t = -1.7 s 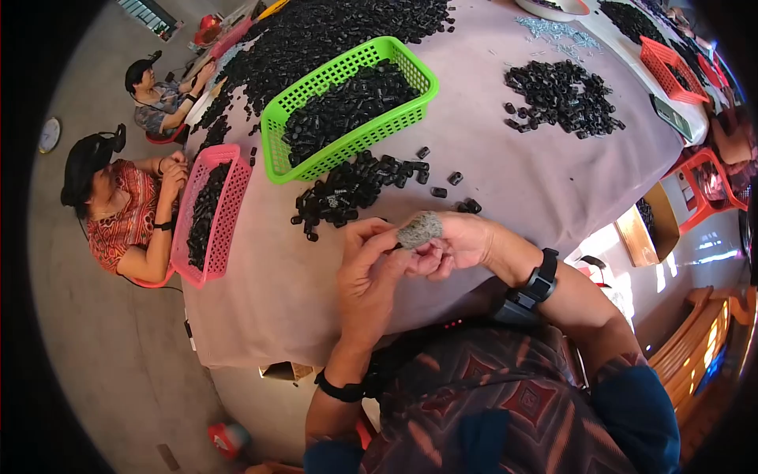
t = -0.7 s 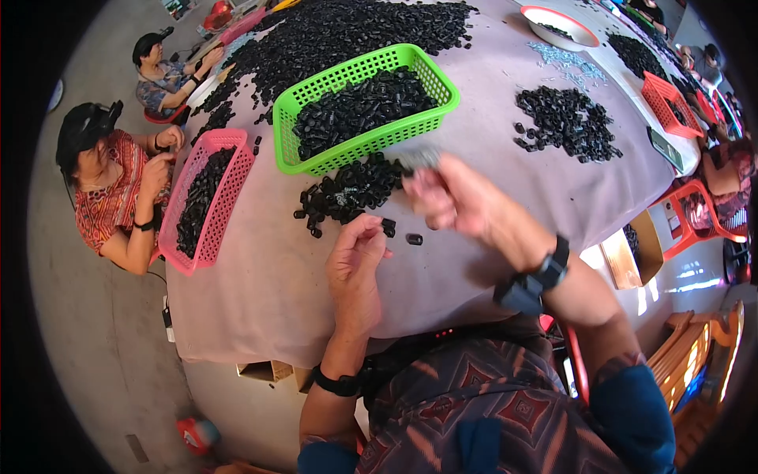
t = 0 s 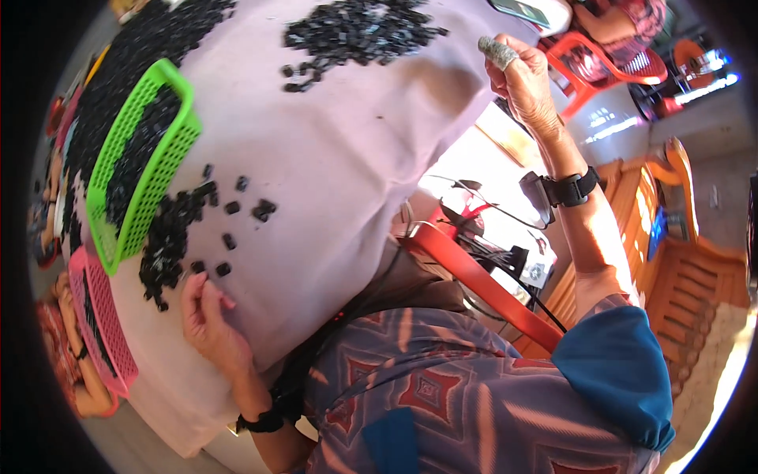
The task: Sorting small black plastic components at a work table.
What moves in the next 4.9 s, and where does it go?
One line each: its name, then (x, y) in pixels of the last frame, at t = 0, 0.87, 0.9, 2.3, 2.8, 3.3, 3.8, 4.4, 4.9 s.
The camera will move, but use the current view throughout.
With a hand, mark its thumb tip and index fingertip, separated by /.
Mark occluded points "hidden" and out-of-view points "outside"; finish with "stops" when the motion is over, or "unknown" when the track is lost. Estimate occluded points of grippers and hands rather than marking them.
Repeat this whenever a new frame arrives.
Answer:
small pile of black plastic parts: (169, 237) (169, 237) (169, 237) (169, 237) (169, 237) (168, 251) (179, 243) (194, 239) (197, 234)
left hand: (211, 285)/(208, 271) (203, 296)/(197, 283) (204, 296)/(197, 283) (190, 305)/(184, 293) (203, 326)/(195, 317) (168, 329)/(144, 320) (183, 293)/(154, 264) (182, 247)/(172, 227) (173, 250)/(162, 232)
right hand: (489, 48)/(492, 67) (487, 181)/(487, 191) (488, 183)/(488, 192) (524, 27)/(520, 34) (173, 64)/(174, 68) (199, 220)/(175, 229) (196, 225)/(166, 221) (193, 226)/(167, 234) (210, 197)/(187, 207)

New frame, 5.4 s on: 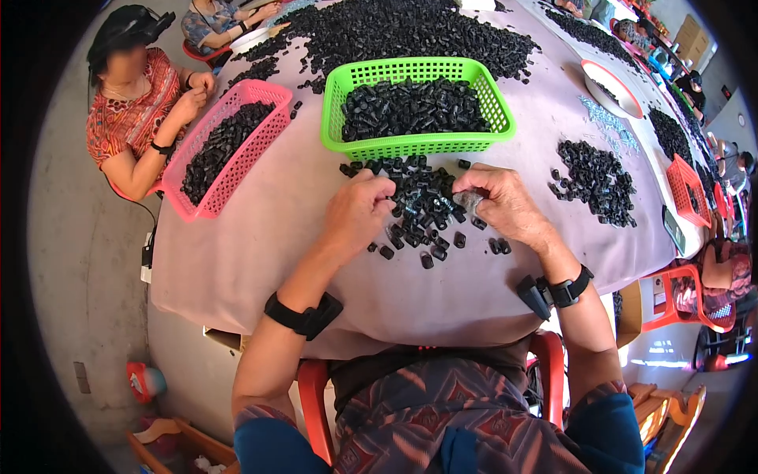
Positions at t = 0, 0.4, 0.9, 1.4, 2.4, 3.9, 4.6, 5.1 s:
small black plastic clip: (386, 251) (386, 251) (386, 251) (386, 254) (413, 266) stops
left hand: (385, 204)/(386, 195) (365, 254)/(366, 237) (381, 236)/(377, 217) (389, 259)/(387, 247) (416, 272)/(421, 260) (411, 270)/(410, 258) stops
right hand: (483, 202)/(459, 189) (510, 192)/(506, 190) (509, 195)/(505, 196) (508, 196)/(504, 195) (462, 227)/(444, 211) (428, 258)/(419, 252) (429, 267)/(418, 256) (425, 268)/(417, 258)

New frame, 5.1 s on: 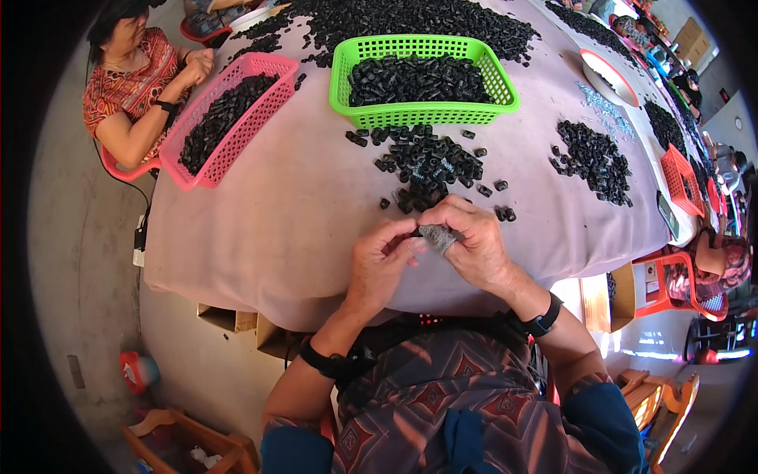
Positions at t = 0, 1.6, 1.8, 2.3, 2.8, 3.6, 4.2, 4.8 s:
small black plastic clip: (417, 233) (361, 202) (375, 205) (403, 217) (411, 225) (415, 233) (432, 244) (440, 261)
left hand: (418, 241)/(420, 226) (359, 208)/(362, 194) (374, 212)/(377, 199) (402, 227)/(404, 213) (409, 233)/(415, 223) (410, 242)/(416, 227) (430, 252)/(434, 240) (443, 268)/(453, 254)
right hand: (433, 233)/(425, 222) (406, 209)/(392, 200) (410, 196)/(401, 191) (418, 214)/(416, 207) (436, 221)/(429, 216) (435, 235)/(430, 227) (442, 243)/(449, 242) (444, 258)/(456, 271)

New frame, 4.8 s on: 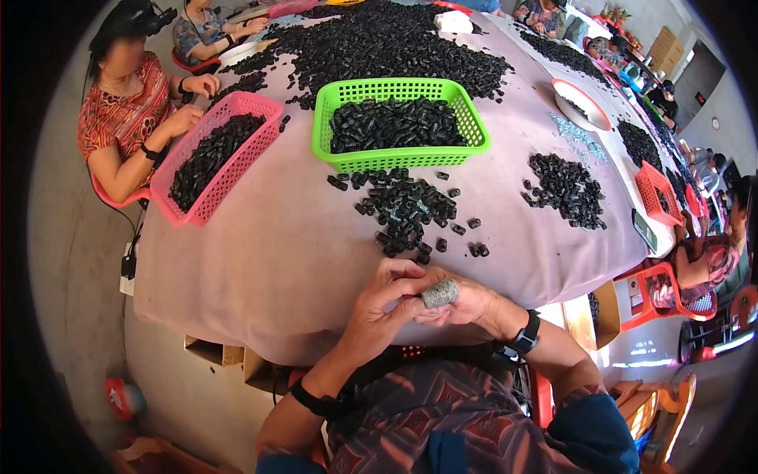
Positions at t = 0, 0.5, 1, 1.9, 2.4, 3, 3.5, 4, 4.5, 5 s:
small black plastic clip: (417, 296) (412, 290) (430, 234) hidden hidden hidden hidden hidden hidden hidden
small black plastic clip: hidden hidden hidden (413, 264) (397, 271) (350, 246) (365, 251) (364, 251) (363, 251) (376, 256)
left hand: (421, 303)/(429, 290) (416, 299)/(422, 281) (386, 272)/(391, 257) (384, 269)/(386, 258) (395, 273)/(402, 261) (347, 250)/(353, 240) (365, 256)/(368, 244) unknown
right hand: (421, 294)/(433, 305) (417, 280)/(431, 304) (434, 208)/(443, 250) (433, 266)/(417, 256) (412, 280)/(396, 263) (396, 244)/(382, 240) (395, 243)/(393, 239) (388, 247)/(379, 240) (395, 242)/(385, 235) (390, 249)/(387, 244)

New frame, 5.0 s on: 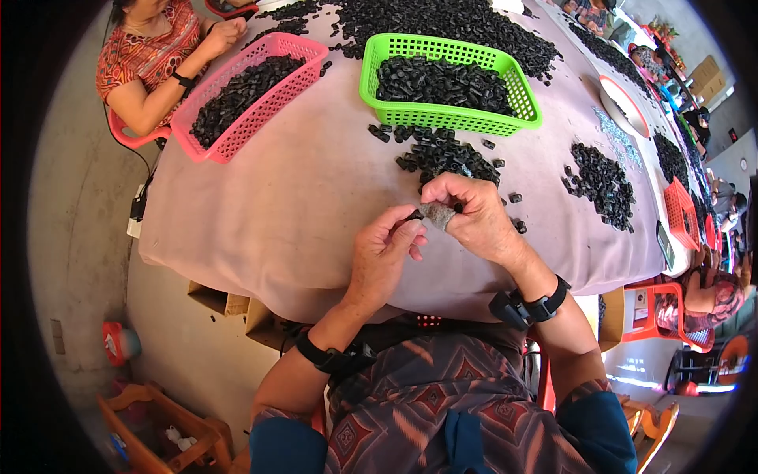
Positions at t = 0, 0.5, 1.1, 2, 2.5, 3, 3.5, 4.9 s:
small black plastic clip: (415, 214) (415, 216) (419, 219) (417, 219) (412, 215) (412, 216) (399, 205) (426, 220)
left hand: (414, 223)/(418, 209) (413, 223)/(416, 209) (418, 228)/(421, 213) (416, 227)/(419, 212) (410, 221)/(414, 207) (411, 223)/(414, 209) (397, 213)/(400, 196) (421, 228)/(430, 212)
right hand: (431, 210)/(430, 204) (443, 225)/(429, 209) (442, 225)/(436, 213) (442, 241)/(430, 219) (469, 201)/(454, 180) (467, 202)/(455, 182) (468, 200)/(451, 183) (499, 198)/(493, 191)

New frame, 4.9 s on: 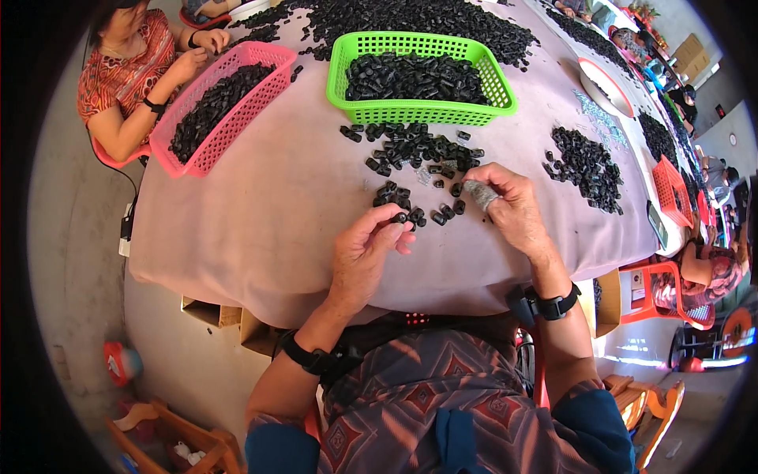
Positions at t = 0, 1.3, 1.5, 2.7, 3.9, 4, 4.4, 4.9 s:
small black plastic clip: (400, 218) (410, 223) (412, 225) (416, 237) (423, 238) (426, 240) (425, 244) (418, 240)
left hand: (396, 226)/(404, 209) (406, 232)/(411, 217) (407, 234)/(411, 219) (412, 241)/(421, 231) (419, 245)/(425, 235) (421, 248)/(428, 233) stops
right hand: (476, 189)/(469, 183) (439, 229)/(429, 217) (439, 229)/(425, 218) (441, 243)/(429, 228) (441, 239)/(434, 232) (444, 234)/(433, 233) (434, 236)/(405, 243) (435, 221)/(431, 258)

